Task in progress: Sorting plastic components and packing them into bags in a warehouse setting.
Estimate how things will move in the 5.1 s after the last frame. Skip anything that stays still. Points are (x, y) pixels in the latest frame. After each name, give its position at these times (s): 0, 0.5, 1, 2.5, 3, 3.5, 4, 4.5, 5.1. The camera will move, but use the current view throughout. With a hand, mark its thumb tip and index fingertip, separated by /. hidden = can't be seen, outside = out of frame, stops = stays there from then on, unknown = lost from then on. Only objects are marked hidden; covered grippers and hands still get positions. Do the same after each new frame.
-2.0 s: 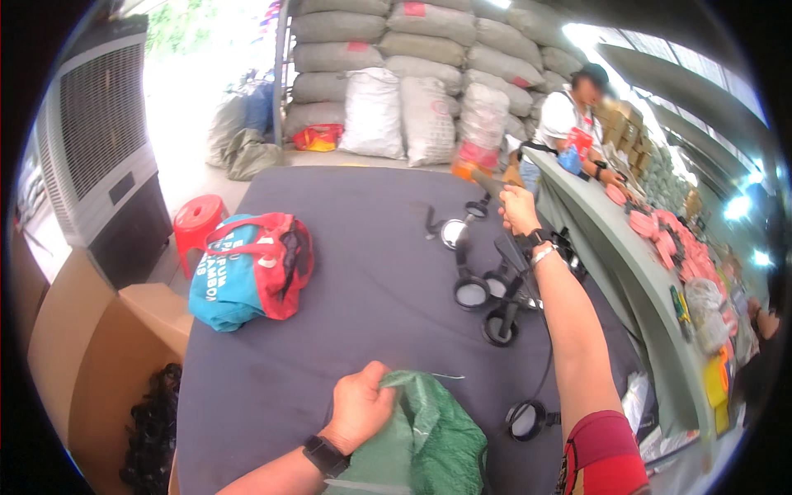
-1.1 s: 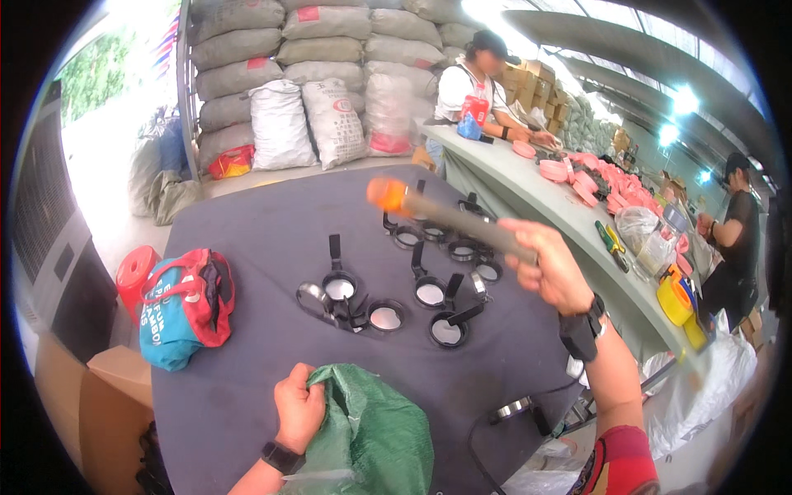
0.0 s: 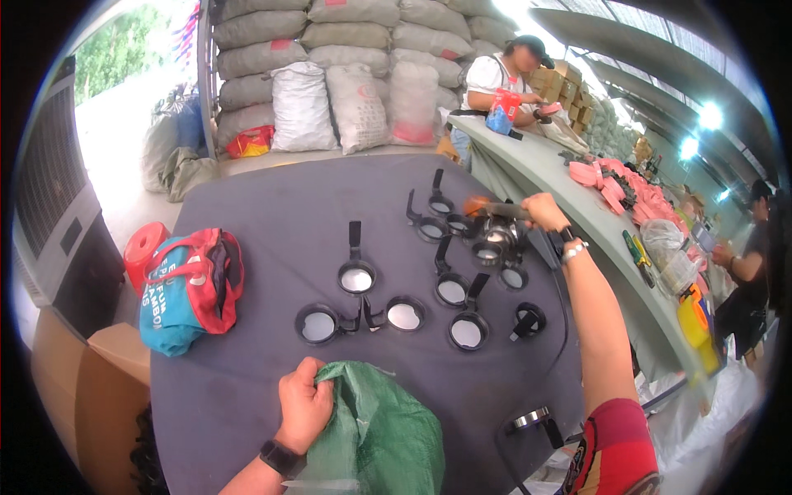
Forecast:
green woven sack: (377, 433) (373, 438) (375, 432) (357, 442) (337, 466) outside (295, 473) (288, 470) (288, 470)
orange-headed mallet with wooden handle: (501, 209) (515, 244) (461, 197) (558, 290) stops
black and silver round lid with handle: (530, 421) (530, 421) (530, 421) (530, 421) (530, 421) (461, 483) (460, 482) (540, 477) (619, 371)
left hand: (323, 378)/(323, 376) (323, 379)/(322, 376) (324, 381)/(323, 378) (317, 358)/(320, 359) (255, 370)/(267, 366) (208, 490)/(214, 468) (256, 442)/(242, 403) unknown
right hand: (523, 209)/(524, 212) (569, 251)/(557, 249) (481, 191)/(479, 198) (592, 289)/(584, 283) (630, 398)/(618, 384) (470, 488)/(468, 482) (466, 492)/(469, 487) (557, 488)/(541, 485) (644, 400)/(627, 390)

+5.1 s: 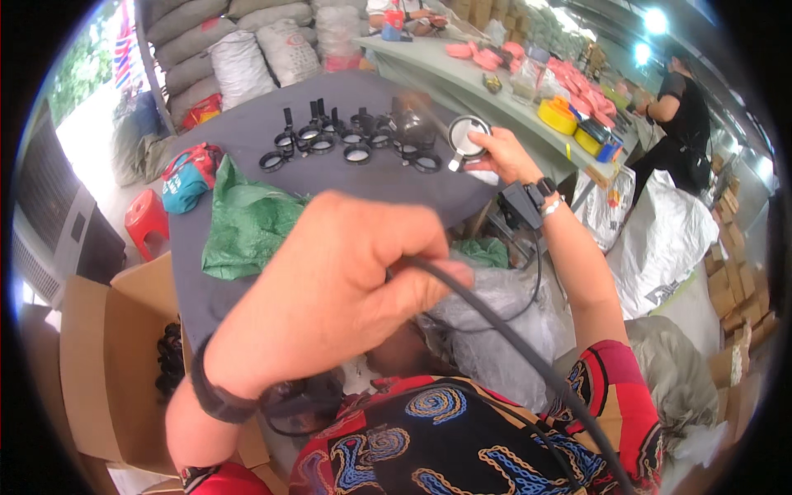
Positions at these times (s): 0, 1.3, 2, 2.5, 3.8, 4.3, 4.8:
green woven sack: (247, 225) (247, 225) (247, 225) (247, 225) (247, 225) (274, 220) (276, 241)
black and silver round lid with handle: (468, 136) (454, 137) (439, 139) (425, 143) (378, 158) (363, 217) (270, 195)
left hand: (449, 284)/(427, 271) outside outside unknown
right hand: (472, 132)/(464, 136) (447, 136)/(448, 139) (432, 140)/(434, 140) (417, 144)/(420, 145) (376, 167)/(379, 162) (367, 232)/(372, 220) (282, 194)/(272, 194)

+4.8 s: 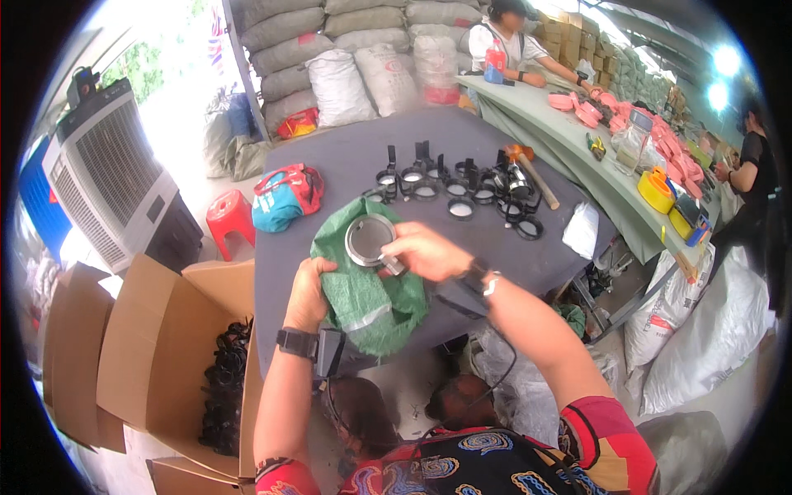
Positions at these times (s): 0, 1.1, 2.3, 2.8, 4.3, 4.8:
green woven sack: (371, 291) (347, 262) (323, 265) (308, 264) (312, 263) (311, 273)
bunch of black round lids with handles: (396, 193) (387, 203) (341, 249) (326, 251) hidden hidden
bunch of black round lids with handles: hidden (393, 176) (393, 176) (393, 176) (334, 221) (301, 234)
left hand: (330, 261)/(338, 255) (303, 244)/(308, 239) (283, 235)/(289, 234) (275, 244)/(277, 228) (276, 241)/(280, 228) (263, 244)/(269, 224)
right hand: (386, 248)/(376, 246) (386, 198)/(391, 190) (359, 248)/(350, 243) (322, 243)/(316, 233) (342, 220)/(335, 213) (321, 256)/(311, 254)

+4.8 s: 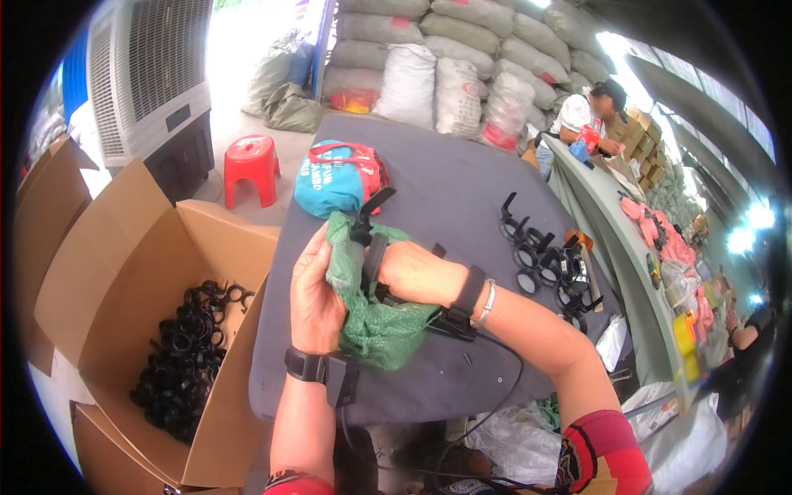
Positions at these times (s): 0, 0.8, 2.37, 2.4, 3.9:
green woven sack: (377, 309) (388, 286) (426, 268) stops
bunch of black round lids with handles: (374, 247) (394, 271) hidden hidden hidden
bunch of black round lids with handles: (523, 244) (523, 244) (523, 228) (521, 227) (504, 228)
left hand: (326, 242)/(339, 216) (316, 237)/(332, 212) (349, 236)/(365, 215) (348, 236)/(364, 214) (353, 254)/(350, 246)
right hand: (383, 282)/(372, 274) (436, 246)/(444, 249) (498, 236)/(513, 222) (500, 235)/(513, 222) (492, 243)/(509, 221)

